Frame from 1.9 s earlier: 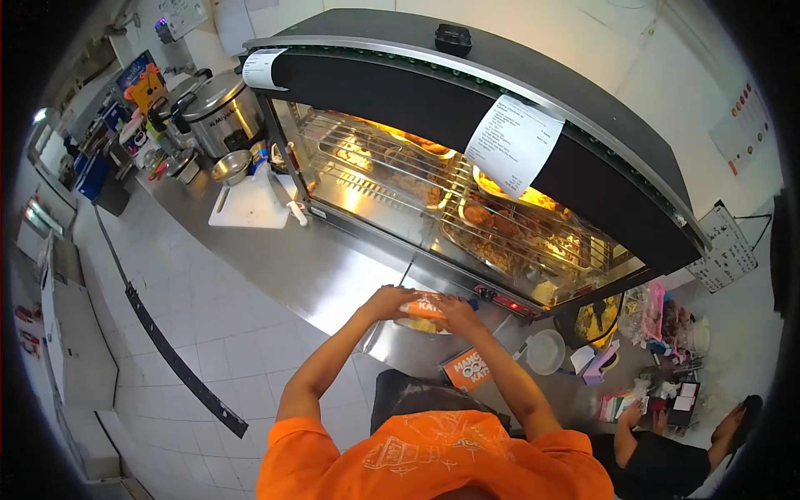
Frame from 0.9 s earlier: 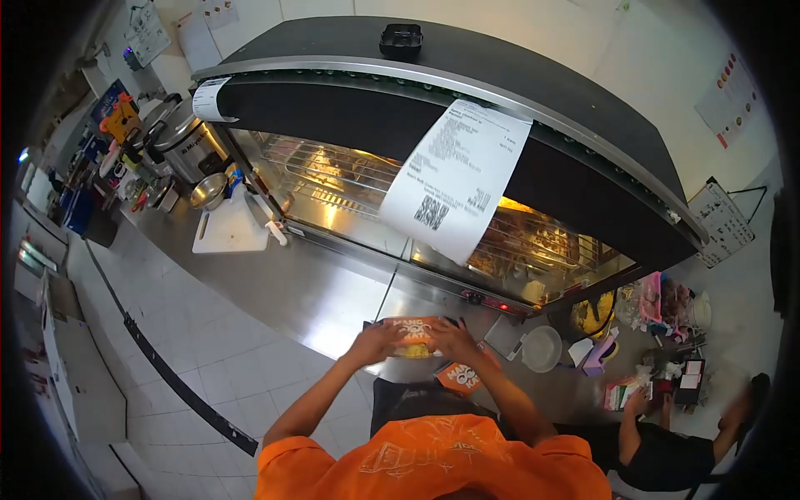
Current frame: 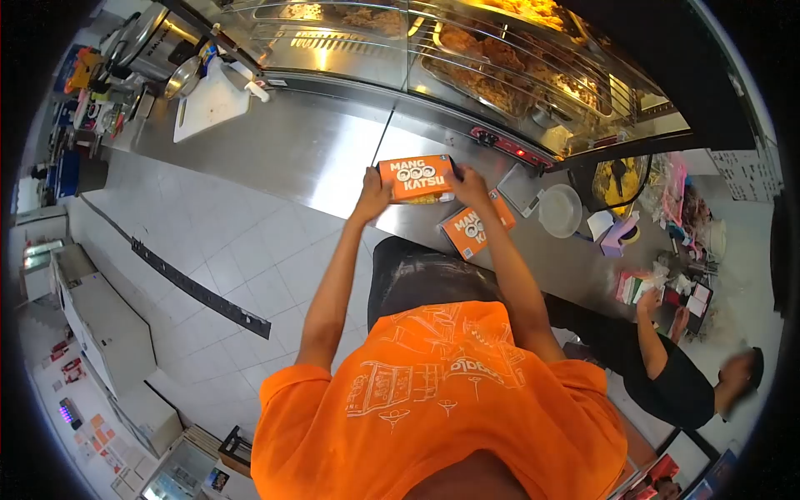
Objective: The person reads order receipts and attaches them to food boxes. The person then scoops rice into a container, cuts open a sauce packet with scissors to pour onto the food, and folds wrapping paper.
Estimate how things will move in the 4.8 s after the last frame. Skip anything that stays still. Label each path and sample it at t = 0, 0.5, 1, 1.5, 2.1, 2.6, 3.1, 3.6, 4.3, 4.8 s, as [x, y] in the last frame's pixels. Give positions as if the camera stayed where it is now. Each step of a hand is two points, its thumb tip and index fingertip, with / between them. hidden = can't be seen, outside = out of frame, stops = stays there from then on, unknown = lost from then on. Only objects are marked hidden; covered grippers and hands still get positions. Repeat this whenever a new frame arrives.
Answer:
short white order receipt: [600, 224] [600, 224] [600, 224] [608, 222] [604, 244] [472, 206] [473, 227] [492, 216] [480, 221] [491, 226]
left hand: [390, 176]/[381, 168] [388, 171]/[385, 175] [426, 201]/[427, 178] [563, 248]/[568, 242] [607, 236]/[605, 231] [482, 216]/[477, 211] [488, 239]/[464, 237] [499, 219]/[495, 228] [489, 227]/[459, 217] [492, 256]/[491, 227]
right hand: [445, 162]/[451, 170] [448, 163]/[454, 169] [461, 184]/[456, 174] [601, 225]/[607, 216] [623, 242]/[624, 245] [610, 244]/[609, 242] [614, 240]/[609, 241] [610, 242]/[605, 241] [500, 211]/[504, 202] [628, 236]/[628, 239]

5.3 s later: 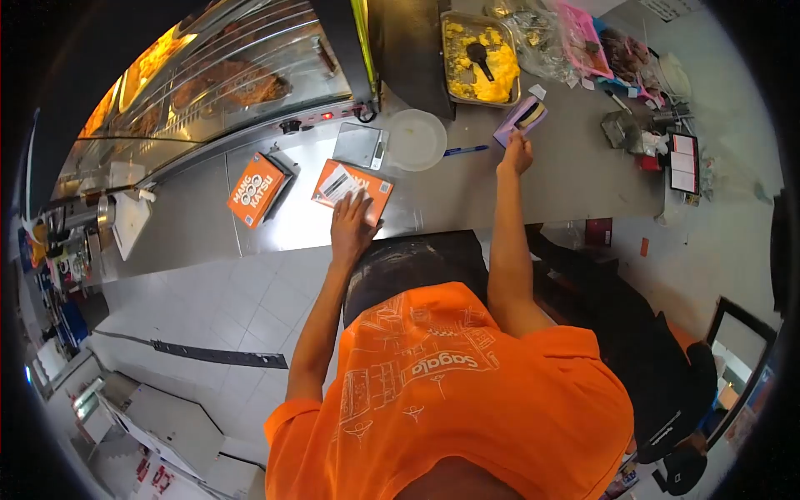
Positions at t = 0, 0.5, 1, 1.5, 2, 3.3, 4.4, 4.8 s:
orange Mang Katsu food box: [256, 190] [256, 190] [262, 184] [267, 183] [268, 179] [274, 176] hidden hidden
orange Mang Katsu food box: [354, 192] [349, 190] [352, 190] [352, 190] [352, 190] [352, 190] [324, 195] [447, 223]
short white order receipt: [342, 186] [350, 198] [347, 192] [347, 192] [347, 192] [347, 192] [320, 197] [448, 222]
left hand: [379, 221]/[369, 195] [368, 214]/[339, 176] [263, 209]/[253, 183] [267, 211]/[256, 191] [278, 196]/[268, 188] [273, 195]/[255, 187] [280, 196]/[305, 186] [429, 198]/[445, 207]
right hand: [517, 126]/[515, 128] [383, 198]/[387, 197] [413, 182]/[427, 184] [301, 195]/[304, 192] [529, 128]/[529, 133] [289, 189]/[294, 176] [306, 186]/[322, 168] [459, 219]/[467, 209]

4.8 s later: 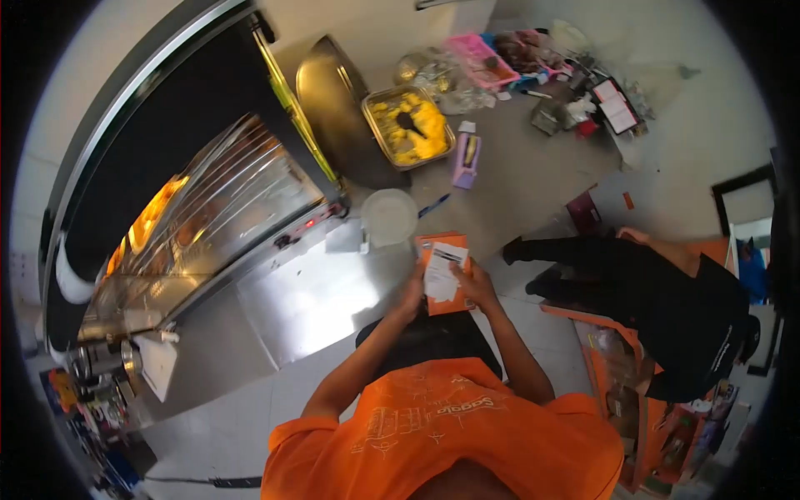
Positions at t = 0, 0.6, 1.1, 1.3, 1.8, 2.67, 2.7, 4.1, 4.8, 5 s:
orange Mang Katsu food box: [444, 272] [521, 157] [520, 160] [520, 160] [520, 160] [520, 160] [520, 160] hidden hidden hidden
short white order receipt: [444, 271] [520, 155] [523, 151] [523, 151] [523, 151] [523, 151] [523, 151] hidden hidden hidden
long receipt with QR code: [71, 275] [71, 275] [87, 293] [191, 350] [323, 354] [617, 462] [617, 461] [696, 389] [707, 369] [706, 368]
left hand: [417, 256]/[435, 259] [386, 251]/[389, 241] [174, 369]/[174, 359] [156, 360]/[160, 330] [253, 313]/[330, 296] [620, 467]/[617, 463] [615, 467]/[614, 463] [687, 393]/[689, 388] [702, 380]/[703, 376] [703, 380]/[704, 375]
right hand: [449, 262]/[453, 252] [514, 138]/[514, 135] [93, 330]/[90, 321] [190, 359]/[184, 360] [344, 380]/[330, 374] [629, 469]/[643, 462] [629, 468]/[642, 462] [710, 379]/[713, 376] [723, 361]/[726, 357] [723, 359]/[726, 355]

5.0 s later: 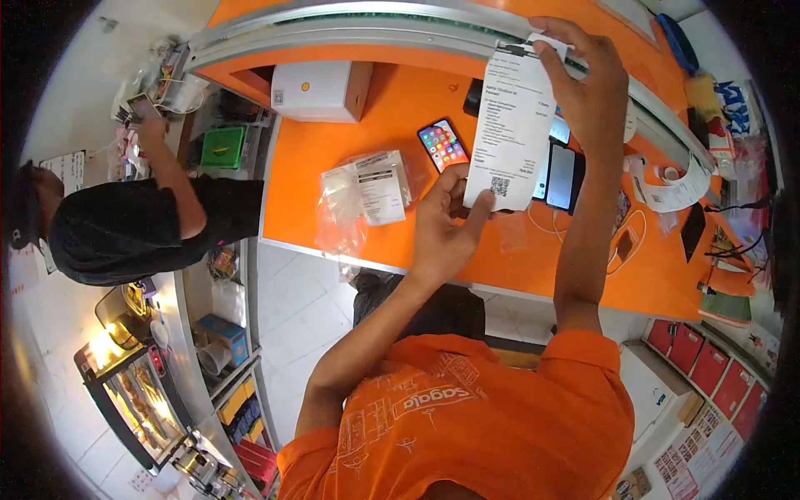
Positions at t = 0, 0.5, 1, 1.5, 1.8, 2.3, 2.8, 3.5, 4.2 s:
long receipt with QR code: [511, 127] [505, 129] [497, 115] [479, 67] [469, 66] [449, 61] [455, 54] stops
long receipt with QR code: [479, 88] [479, 88] [479, 88] [479, 88] [479, 88] [479, 88] hidden hidden [475, 163]
left hand: [491, 192]/[488, 173] [485, 186]/[480, 167] [493, 206]/[477, 173] [387, 277]/[383, 254] [376, 278]/[374, 260] [386, 280]/[385, 263] [367, 294]/[367, 283] [350, 307]/[350, 293] [329, 331]/[332, 318]
right hand: [537, 45]/[536, 21] [540, 53]/[527, 37] [538, 80]/[507, 40] [517, 70]/[469, 31] [516, 81]/[470, 35] [509, 81]/[473, 35] [524, 62]/[533, 52] [515, 51]/[528, 41] [476, 180]/[483, 158]

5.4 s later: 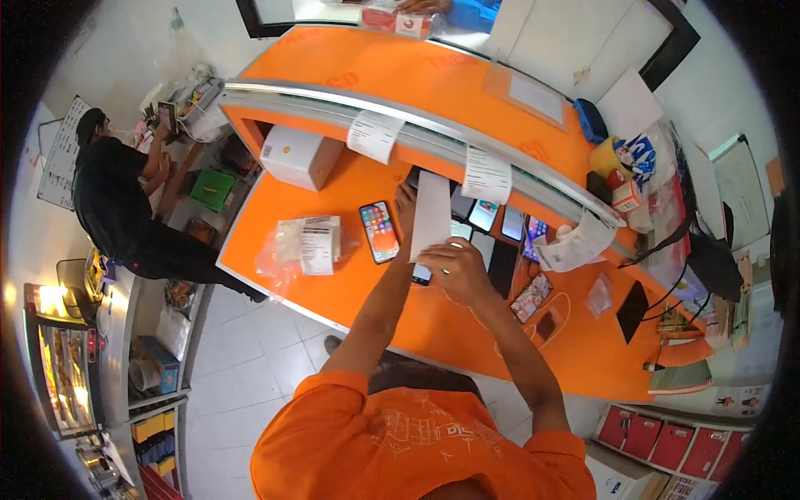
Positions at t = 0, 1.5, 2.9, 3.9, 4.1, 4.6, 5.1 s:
long receipt with QR code: [431, 216] [328, 355] [320, 418] [408, 250] [418, 205] [410, 165] [382, 163]
short white kitchen ticket: hidden [302, 422] [283, 410] [369, 329] [402, 280] [353, 337] [272, 389]
left hand: [425, 199]/[406, 182] [300, 365]/[311, 361] [292, 384]/[290, 382] [377, 274]/[374, 269] [398, 227]/[398, 224] [350, 292]/[351, 282] [261, 367]/[260, 346]
right hand: [429, 260]/[422, 256] [371, 283]/[375, 261] [312, 381]/[316, 382] [444, 188]/[446, 175] [440, 138]/[440, 127] [431, 160]/[428, 133] [428, 163]/[424, 133]

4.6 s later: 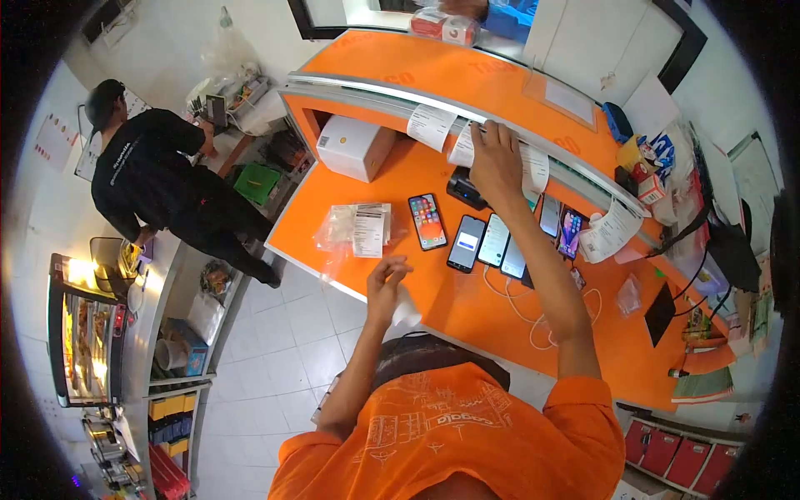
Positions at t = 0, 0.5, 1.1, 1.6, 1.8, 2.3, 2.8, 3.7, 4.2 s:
long receipt with QR code: [468, 145] [440, 144] [404, 176] hidden hidden hidden hidden hidden hidden
short white kitchen ticket: [402, 307] [314, 359] [226, 363] [138, 346] [111, 358] [94, 392] [80, 399] [65, 386] [60, 380]
left hand: [404, 264]/[405, 256] [306, 337]/[307, 316] [221, 351]/[215, 331] [127, 345]/[119, 340] [111, 363]/[103, 361] [98, 399]/[96, 405] [87, 406]/[87, 407] [70, 392]/[69, 391] [63, 381]/[62, 379]
right hand: [481, 147]/[478, 124] [478, 150]/[475, 125] [341, 178]/[341, 158] [133, 329]/[140, 338] [102, 349]/[104, 352] [86, 389]/[84, 389] [73, 397]/[70, 397] [59, 382]/[57, 381] [54, 377]/[53, 377]

